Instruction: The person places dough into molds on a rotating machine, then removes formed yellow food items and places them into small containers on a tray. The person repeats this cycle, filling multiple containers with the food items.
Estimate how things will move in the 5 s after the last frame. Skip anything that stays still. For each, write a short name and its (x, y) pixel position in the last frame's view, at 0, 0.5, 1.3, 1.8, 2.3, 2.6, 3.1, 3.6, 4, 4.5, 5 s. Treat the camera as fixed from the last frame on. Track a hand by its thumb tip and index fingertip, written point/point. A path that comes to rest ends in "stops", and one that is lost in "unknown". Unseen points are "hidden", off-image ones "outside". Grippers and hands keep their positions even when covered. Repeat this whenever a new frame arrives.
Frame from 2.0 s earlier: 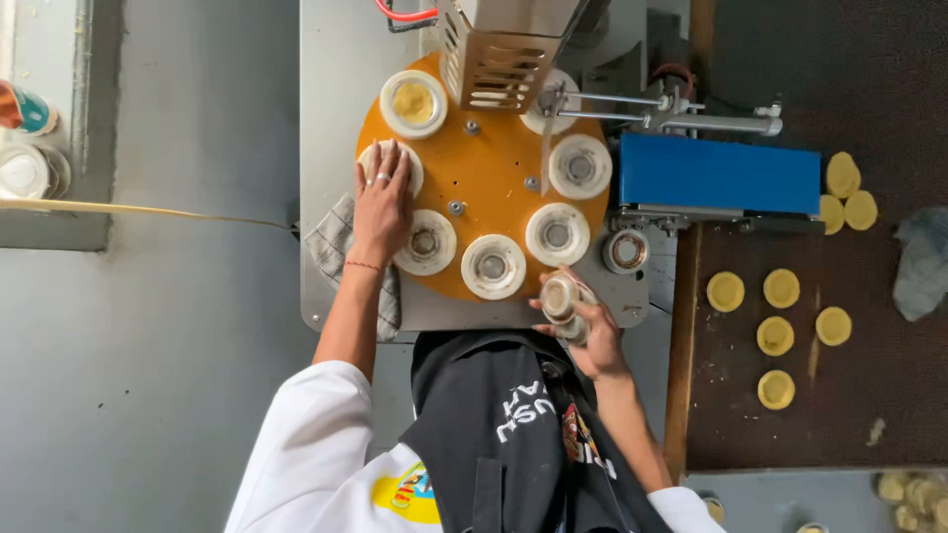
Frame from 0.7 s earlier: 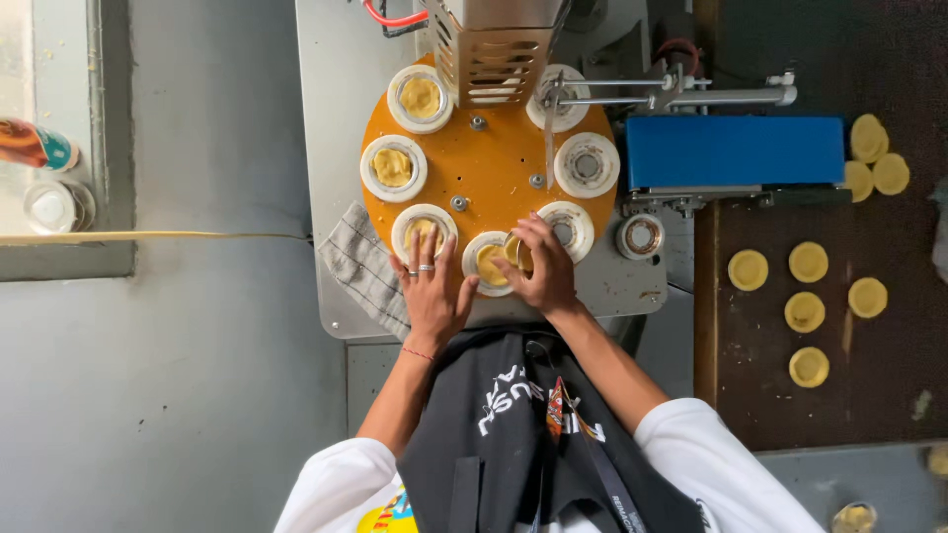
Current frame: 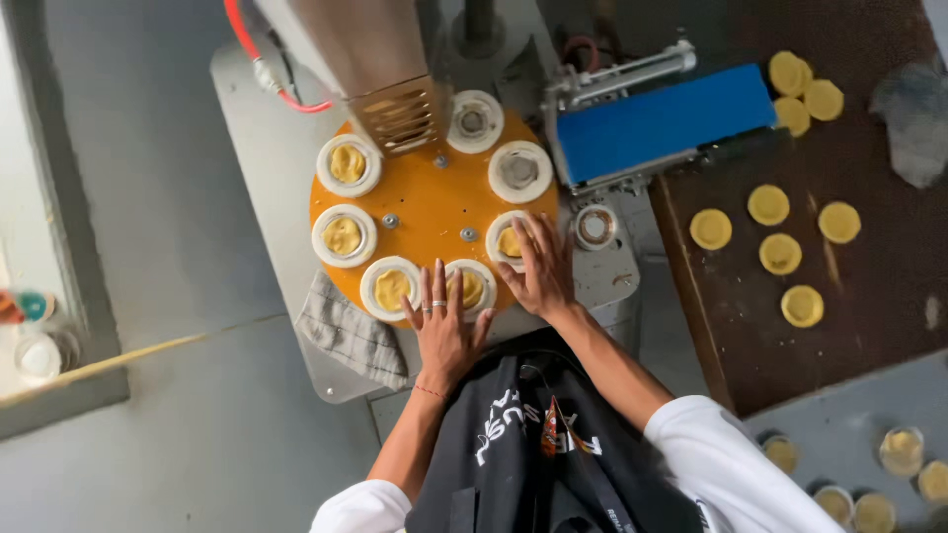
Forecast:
metal tin with dough: (465, 287) (383, 295) stops
metal tin with dough: (514, 240) (456, 298) stops
metal tin with dough: hidden outside (897, 364) (541, 244) (514, 235) (511, 241) (512, 243) stops
empty metal tin: hidden hidden hidden (660, 233) (545, 235) hidden hidden hidden hidden hidden hidden
left hand: (494, 310)/(461, 270) (635, 331)/(612, 259) (795, 376)/(777, 302) (542, 272)/(554, 250) (559, 233)/(551, 232) (567, 260)/(520, 227) (563, 262)/(523, 233) (553, 262)/(516, 236) (553, 261)/(516, 239) (551, 266)/(513, 247) (548, 268)/(512, 250)
right hand: (499, 262)/(513, 222) (819, 364)/(865, 373) (846, 370)/(887, 342) (671, 218)/(651, 205) (574, 208)/(555, 181) (600, 41)/outside outside outside outside outside outside

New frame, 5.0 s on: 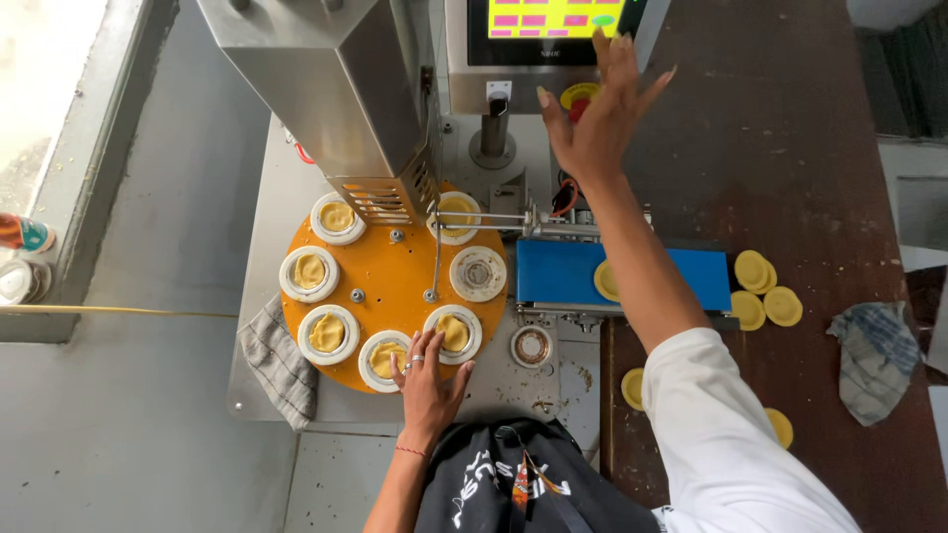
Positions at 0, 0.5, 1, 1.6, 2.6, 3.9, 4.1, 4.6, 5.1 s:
yellow tart shell: (610, 280) (610, 280) (624, 283) (557, 329) (596, 359) hidden hidden hidden hidden
yellow tart shell: (782, 306) (782, 306) (782, 306) (782, 306) (782, 306) (803, 306) (814, 310) (717, 324) (680, 324)
left hand: (470, 365)/(444, 337) (482, 371)/(463, 338) (554, 346)/(539, 315) (567, 334)/(561, 298) (570, 358)/(587, 311) (632, 360)/(620, 347) (663, 339)/(644, 330) (743, 318)/(738, 280) (661, 303)/(674, 267)
right hand: (542, 92)/(614, 53) (626, 228)/(667, 203) (599, 288)/(666, 273) (576, 355)/(612, 291) (666, 362)/(623, 323) (782, 315)/(857, 297) (791, 312)/(840, 309) (709, 368)/(779, 296) (745, 335)/(712, 293)

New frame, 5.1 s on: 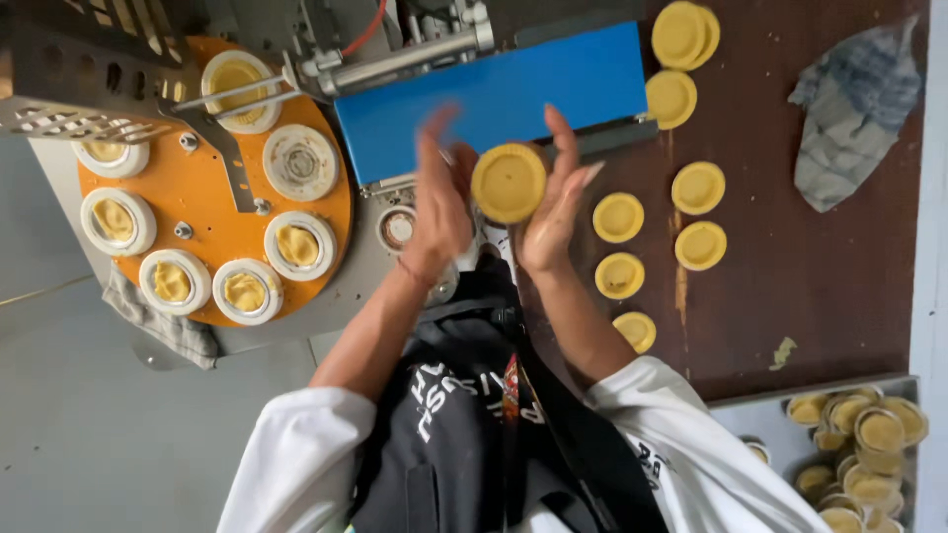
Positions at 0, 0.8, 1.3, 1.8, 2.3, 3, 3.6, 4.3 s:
yellow tart shell: (508, 182) (509, 215) (514, 133) stops
yellow tart shell: (670, 99) (670, 99) (672, 95) (683, 105) (550, 169) (494, 205) (489, 239) (417, 147)
left hand: (419, 187)/(462, 107) (455, 171)/(502, 145) (461, 189)/(451, 183) (484, 202)/(467, 190) (535, 189)/(533, 97) (496, 235)/(501, 154) (470, 244)/(515, 187) (470, 214)/(434, 147)
right hand: (594, 175)/(557, 115) (580, 157)/(518, 128) (656, 104)/(689, 91) (699, 92)/(717, 104) (618, 144)/(575, 117) (569, 209)/(526, 138) (596, 183)/(539, 120) (486, 182)/(499, 134)

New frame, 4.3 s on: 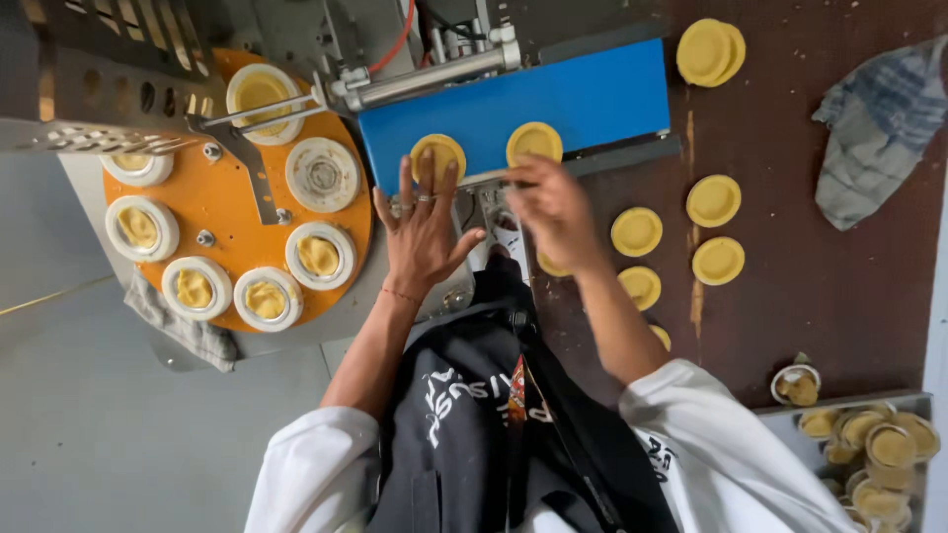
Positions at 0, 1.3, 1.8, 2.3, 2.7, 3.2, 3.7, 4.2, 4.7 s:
yellow tart shell: (705, 52) (567, 173) (484, 255) (453, 249) (462, 262) (469, 265) (480, 262) (482, 246) (546, 200)
left hand: (489, 229)/(456, 162) (504, 213)/(498, 156) (462, 267)/(484, 212) (388, 225)/(411, 196) (410, 234)/(449, 203) (420, 258)/(480, 217) (433, 246)/(498, 227) (446, 257)/(496, 208) (356, 185)/(430, 147)
right hand: (508, 200)/(521, 152) (551, 225)/(577, 127) (581, 240)/(568, 157) (543, 227)/(473, 174) (541, 214)/(457, 168) (558, 205)/(483, 156) (572, 201)/(519, 152) (554, 237)/(513, 180) (567, 173)/(551, 169)

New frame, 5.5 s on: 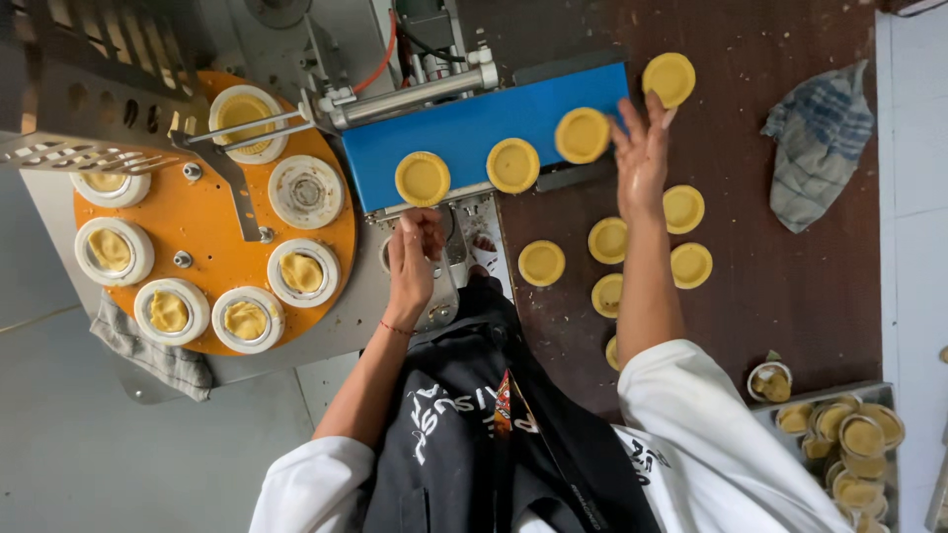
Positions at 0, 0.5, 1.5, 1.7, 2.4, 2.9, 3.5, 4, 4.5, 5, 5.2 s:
yellow tart shell: (668, 80) (669, 77) (479, 234) (438, 253) (439, 252) (448, 242) (451, 243) (443, 256) (451, 258) (626, 135) (617, 130)
left hand: (406, 219)/(440, 223) (418, 224)/(448, 227) (449, 240)/(455, 181) (407, 270)/(423, 198) (392, 297)/(421, 213) (358, 261)/(390, 208) (361, 246)/(399, 211) (324, 255)/(354, 198) (347, 241)/(390, 203) (379, 250)/(414, 243) (381, 255)/(417, 245)
right hand: (665, 127)/(652, 93) (653, 102)/(738, 73) (469, 280)/(529, 161) (442, 308)/(486, 177) (497, 254)/(474, 178) (523, 218)/(460, 180) (521, 214)/(462, 179) (512, 219)/(434, 204) (511, 208)/(443, 206) (648, 117)/(675, 110) (641, 110)/(676, 102)

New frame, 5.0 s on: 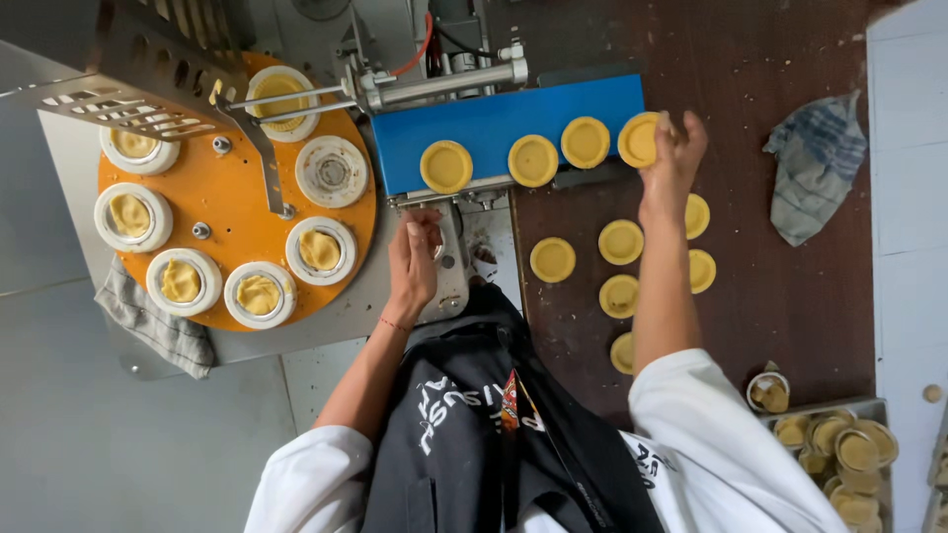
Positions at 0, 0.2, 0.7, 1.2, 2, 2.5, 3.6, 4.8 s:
left hand: (408, 222)/(440, 222) (411, 225)/(442, 223) (462, 244)/(458, 241) (480, 321)/(468, 320) (486, 517)/(486, 499) outside/(589, 527) outside/(613, 523) (603, 532)/(645, 524)
right hand: (667, 119)/(690, 117) (660, 114)/(691, 112) (659, 174)/(669, 170) (555, 270)/(543, 274) outside outside outside outside

